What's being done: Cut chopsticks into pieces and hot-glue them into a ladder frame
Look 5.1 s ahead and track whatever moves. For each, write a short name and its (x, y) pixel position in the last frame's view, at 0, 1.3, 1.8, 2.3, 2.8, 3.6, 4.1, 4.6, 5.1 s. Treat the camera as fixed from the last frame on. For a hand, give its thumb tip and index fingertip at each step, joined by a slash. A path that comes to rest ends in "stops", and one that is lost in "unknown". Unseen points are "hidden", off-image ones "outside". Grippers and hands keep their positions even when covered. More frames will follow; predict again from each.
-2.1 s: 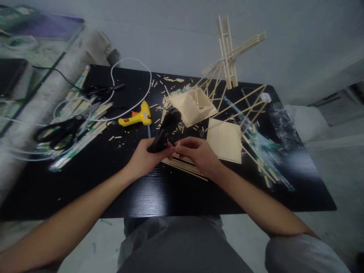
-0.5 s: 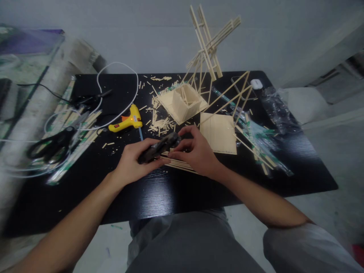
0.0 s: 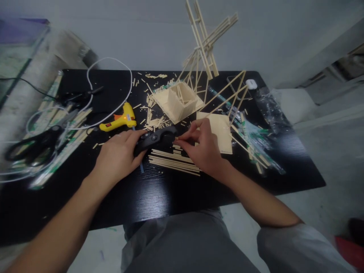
black cutting pliers: (152, 140) (158, 141) (158, 141) (157, 141) (157, 142) (159, 141) stops
left hand: (145, 146)/(144, 132) (146, 150)/(143, 143) (144, 151)/(143, 146) (144, 151)/(145, 145) (143, 150)/(144, 144) (146, 151)/(147, 145) (149, 152)/(150, 145) (149, 153)/(152, 144) (151, 153)/(152, 143)
right hand: (172, 141)/(188, 132) (177, 138)/(189, 134) (171, 137)/(188, 135) (170, 140)/(179, 132) (173, 135)/(172, 140) (171, 137)/(173, 142) stops

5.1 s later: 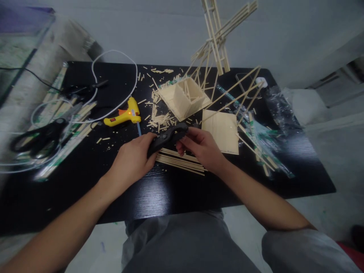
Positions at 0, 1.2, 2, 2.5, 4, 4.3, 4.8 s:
black cutting pliers: (165, 139) (165, 139) (159, 136) (163, 137) (149, 126) (151, 126) (156, 133)
short chopstick piece: hidden (178, 134) (174, 138) hidden (179, 135) (181, 144) hidden
left hand: (155, 149)/(157, 139) (157, 140)/(148, 152) (161, 143)/(158, 142) (158, 144)/(153, 136) (159, 136)/(153, 146) (157, 135)/(152, 145) (157, 139)/(152, 140)
right hand: (177, 136)/(178, 141) (178, 134)/(177, 140) (172, 142)/(175, 140) (178, 134)/(180, 137) (178, 137)/(181, 136) (182, 141)/(180, 143) (174, 145)/(179, 141)

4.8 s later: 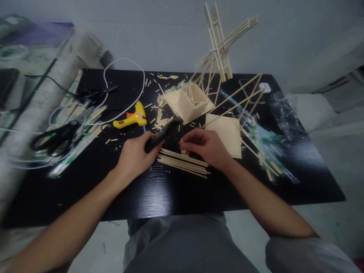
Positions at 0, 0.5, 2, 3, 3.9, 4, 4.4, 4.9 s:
black cutting pliers: (161, 135) (168, 141) (169, 142) (165, 141) (167, 142) (167, 142) (167, 142) (159, 132)
left hand: (162, 141)/(157, 142) (159, 149)/(157, 138) (158, 151)/(157, 146) (165, 147)/(160, 151) (161, 151)/(161, 146) (161, 151)/(161, 146) (160, 150)/(159, 147) (166, 143)/(159, 152)
right hand: (178, 147)/(183, 143) (182, 142)/(185, 139) (181, 142)/(186, 141) (179, 142)/(187, 139) (181, 141)/(191, 137) (182, 141)/(192, 137) (181, 141)/(191, 137) (181, 139)/(180, 132)

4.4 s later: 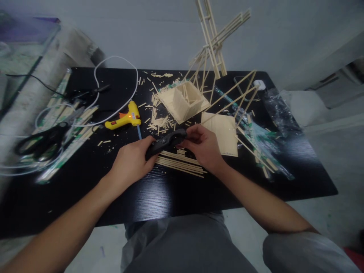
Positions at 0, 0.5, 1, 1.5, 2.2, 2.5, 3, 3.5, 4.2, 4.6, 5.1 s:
black cutting pliers: (163, 143) (152, 132) (151, 135) (144, 129) (159, 142) (157, 142) (153, 141) (150, 140) (148, 133) (128, 116) (81, 157)
short chopstick piece: hidden (175, 137) (168, 147) (163, 143) hidden hidden hidden hidden hidden hidden hidden
left hand: (155, 151)/(155, 147) (161, 143)/(154, 153) (167, 148)/(165, 146) (160, 142)/(158, 145) (164, 149)/(162, 149) (164, 149)/(161, 149) (160, 146)/(158, 149) (159, 145)/(156, 147) (154, 138)/(151, 141) (143, 125)/(145, 133) (98, 160)/(91, 145)
right hand: (176, 142)/(186, 137) (175, 139)/(175, 132) (169, 151)/(167, 144) (179, 131)/(183, 134) (174, 148)/(171, 144) (176, 145)/(174, 146) (179, 148)/(178, 150) (180, 146)/(178, 147) (179, 146)/(178, 146) (182, 144)/(178, 144) (181, 142)/(177, 144)

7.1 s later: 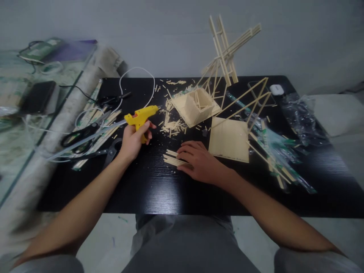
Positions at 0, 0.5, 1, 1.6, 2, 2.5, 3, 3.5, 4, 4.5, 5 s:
yellow hot glue gun: (141, 118) (144, 125) (146, 127) (148, 127) hidden hidden hidden hidden (150, 127) stops
bunch of long cut chopsticks: (182, 161) (182, 163) (188, 168) (186, 165) stops
square wooden platform with long struts: (229, 139) (229, 139) (229, 139) (229, 139) (228, 136) (236, 132) stops
single long chopstick: hidden hidden hidden hidden hidden (200, 157) (197, 157) (196, 151) stops
left hand: (152, 122)/(151, 124) (154, 129)/(155, 134) (155, 131)/(157, 136) (156, 131)/(157, 135) unknown
right hand: (179, 167)/(177, 162) (181, 167)/(182, 165) (190, 170)/(187, 171) (187, 169)/(183, 168) (220, 153)/(217, 145) (228, 148)/(224, 139) (208, 154)/(205, 155) (200, 148)/(199, 148) (197, 145)/(192, 147) (196, 145)/(195, 149) (180, 157)/(182, 159)

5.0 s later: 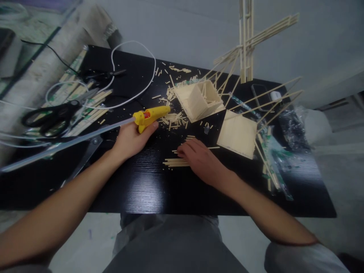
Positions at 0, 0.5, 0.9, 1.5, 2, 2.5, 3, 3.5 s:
yellow hot glue gun: (150, 117) (149, 117) (149, 117) (149, 118) (166, 135) stops
single long chopstick: hidden hidden (189, 159) (192, 155) (193, 154) (196, 154) stops
left hand: (156, 124)/(153, 127) (155, 124)/(153, 127) (156, 124)/(153, 125) (156, 125)/(152, 126) (169, 153)/(164, 138) stops
right hand: (180, 153)/(180, 155) (184, 148)/(184, 149) (189, 157)/(189, 159) (195, 153)/(194, 157) (180, 155)/(178, 150) (179, 152)/(176, 153) (178, 152)/(176, 155) (180, 153)/(177, 156)

